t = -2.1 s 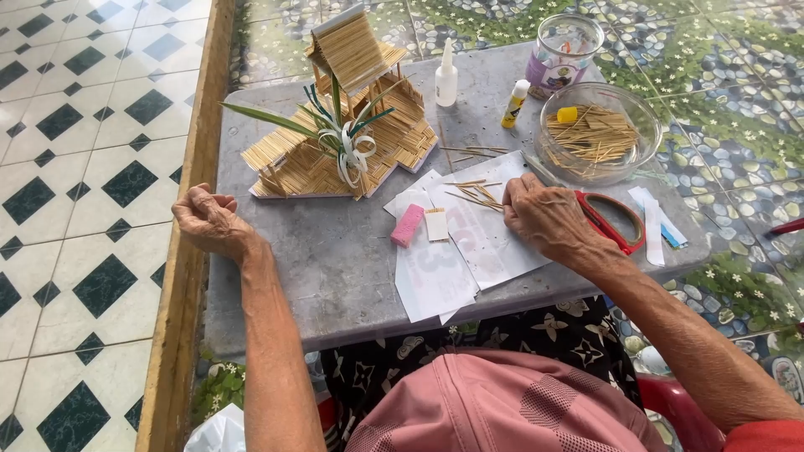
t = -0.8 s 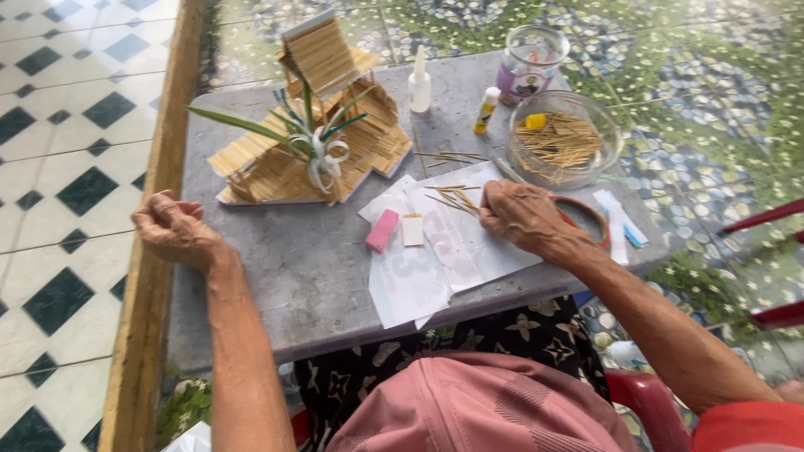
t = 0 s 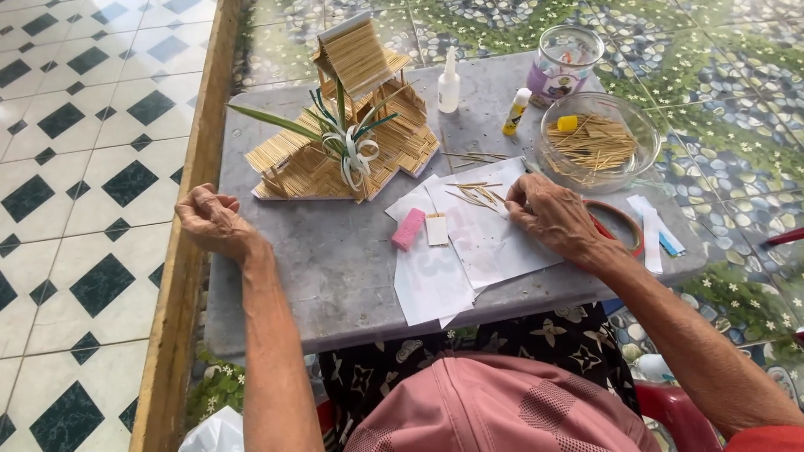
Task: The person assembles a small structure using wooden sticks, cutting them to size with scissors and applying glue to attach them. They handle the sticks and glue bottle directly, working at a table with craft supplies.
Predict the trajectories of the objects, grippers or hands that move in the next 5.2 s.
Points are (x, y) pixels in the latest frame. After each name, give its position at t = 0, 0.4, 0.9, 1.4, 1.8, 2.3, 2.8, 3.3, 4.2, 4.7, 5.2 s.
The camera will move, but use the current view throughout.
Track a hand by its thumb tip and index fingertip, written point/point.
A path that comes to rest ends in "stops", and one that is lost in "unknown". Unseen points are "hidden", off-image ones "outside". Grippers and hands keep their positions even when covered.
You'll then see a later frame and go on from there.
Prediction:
yellow glue stick: (516, 112) (516, 112) (516, 112) (516, 112) (516, 112) (516, 112) (516, 112) (516, 112) (502, 92) (488, 85) (487, 85)
right hand: (509, 205)/(514, 204) (511, 205)/(513, 202) (508, 207)/(511, 205) (521, 208)/(523, 200) (685, 209)/(684, 200) (641, 209)/(643, 204) (594, 176)/(605, 165) (596, 162)/(610, 144) (493, 94)/(515, 84) (485, 88)/(499, 77) (509, 98)/(514, 97)

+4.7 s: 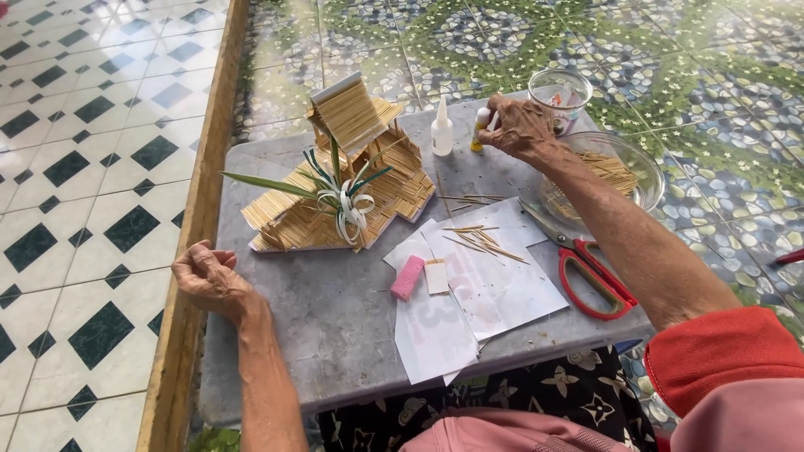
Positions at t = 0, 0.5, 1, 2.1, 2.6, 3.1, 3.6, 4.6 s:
right hand: (477, 133)/(490, 121) (501, 142)/(506, 140) (481, 177)/(491, 176) (512, 180)/(520, 179) (509, 185)/(519, 184) (578, 82)/(565, 83) (530, 174)/(536, 174) (520, 185)/(529, 177)

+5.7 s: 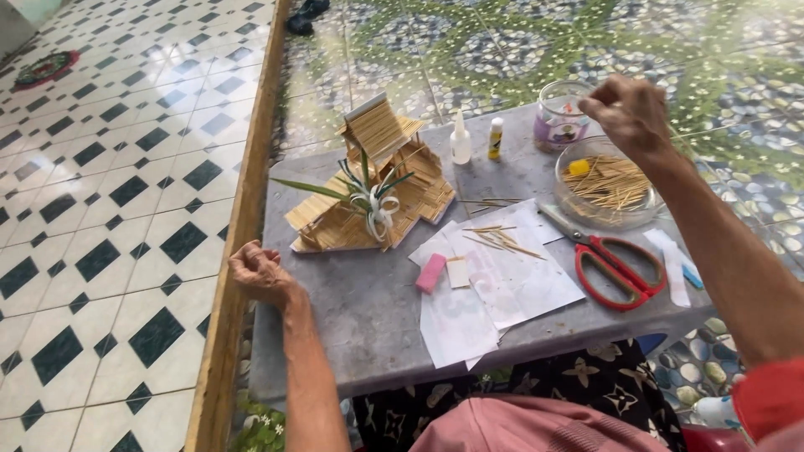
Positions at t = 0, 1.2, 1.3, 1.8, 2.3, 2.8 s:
right hand: (579, 105)/(592, 105) (700, 239)/(694, 231) (700, 238)/(691, 231) (693, 231)/(698, 227) (532, 194)/(539, 192) (531, 192)/(538, 190)

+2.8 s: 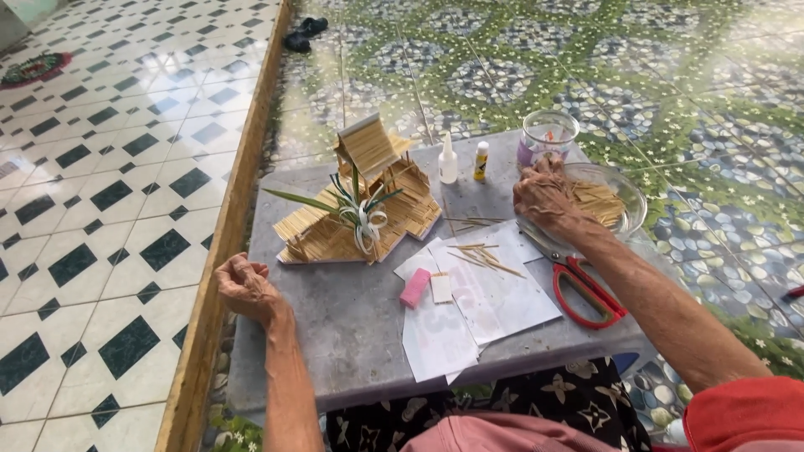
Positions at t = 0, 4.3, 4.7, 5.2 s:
left hand: (237, 258)/(243, 257) (325, 267)/(316, 264) (302, 274)/(283, 259) (302, 261)/(272, 261)
right hand: (516, 210)/(523, 209) (662, 260)/(656, 249) (484, 224)/(469, 201) (457, 202)/(451, 184)

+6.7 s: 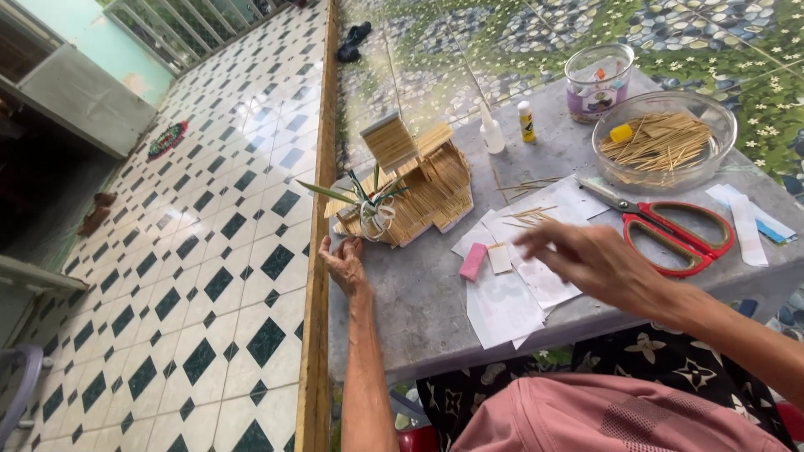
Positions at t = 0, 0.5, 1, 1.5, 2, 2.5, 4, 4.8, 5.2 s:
small paper-backed stick panel: (500, 259) (500, 259) (500, 259) (500, 259) (500, 259) (500, 259) (500, 259) (505, 260) (517, 233)
left hand: (347, 241)/(330, 238) (331, 255)/(325, 246) (332, 254)/(333, 245) (334, 254)/(338, 245) (334, 255)/(339, 246) (335, 256)/(339, 246) (345, 240)/(349, 238) (460, 227)/(464, 223) (480, 221)/(497, 230)
right hand: (536, 256)/(520, 244) (657, 371)/(668, 379) (647, 366)/(650, 369) (649, 367)/(645, 357) (650, 369)/(643, 360) (646, 371)/(648, 374) (561, 204)/(566, 205) (498, 257)/(498, 243) (514, 240)/(506, 241)

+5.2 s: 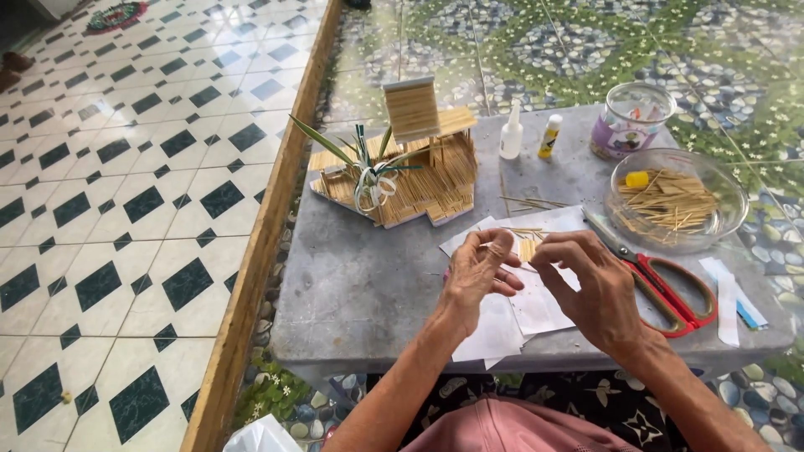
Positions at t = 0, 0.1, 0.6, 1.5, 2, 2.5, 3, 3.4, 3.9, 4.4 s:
small paper-backed stick panel: (528, 250) (529, 249) (516, 248) (524, 248) (524, 247) (521, 249) (490, 227) (523, 248) (547, 266) (529, 251)
red-handled scissors: (648, 276) (648, 276) (648, 276) (648, 276) (648, 276) (648, 276) (648, 276) (647, 274) (656, 274) (633, 327)
left hand: (507, 229)/(512, 242) (513, 230)/(522, 247) (523, 245)/(520, 255) (533, 251)/(525, 262) (530, 251)/(525, 258) (530, 252)/(524, 260) (498, 237)/(495, 228) (533, 258)/(527, 252) (546, 270)/(542, 279) (534, 258)/(531, 262)
right hand: (535, 260)/(530, 259) (541, 260)/(533, 262) (550, 257)/(543, 244) (531, 264)/(534, 248) (534, 259)/(535, 245) (534, 261)/(534, 248) (651, 247)/(648, 236) (659, 306)/(675, 283) (670, 309)/(655, 295) (616, 366)/(631, 323)

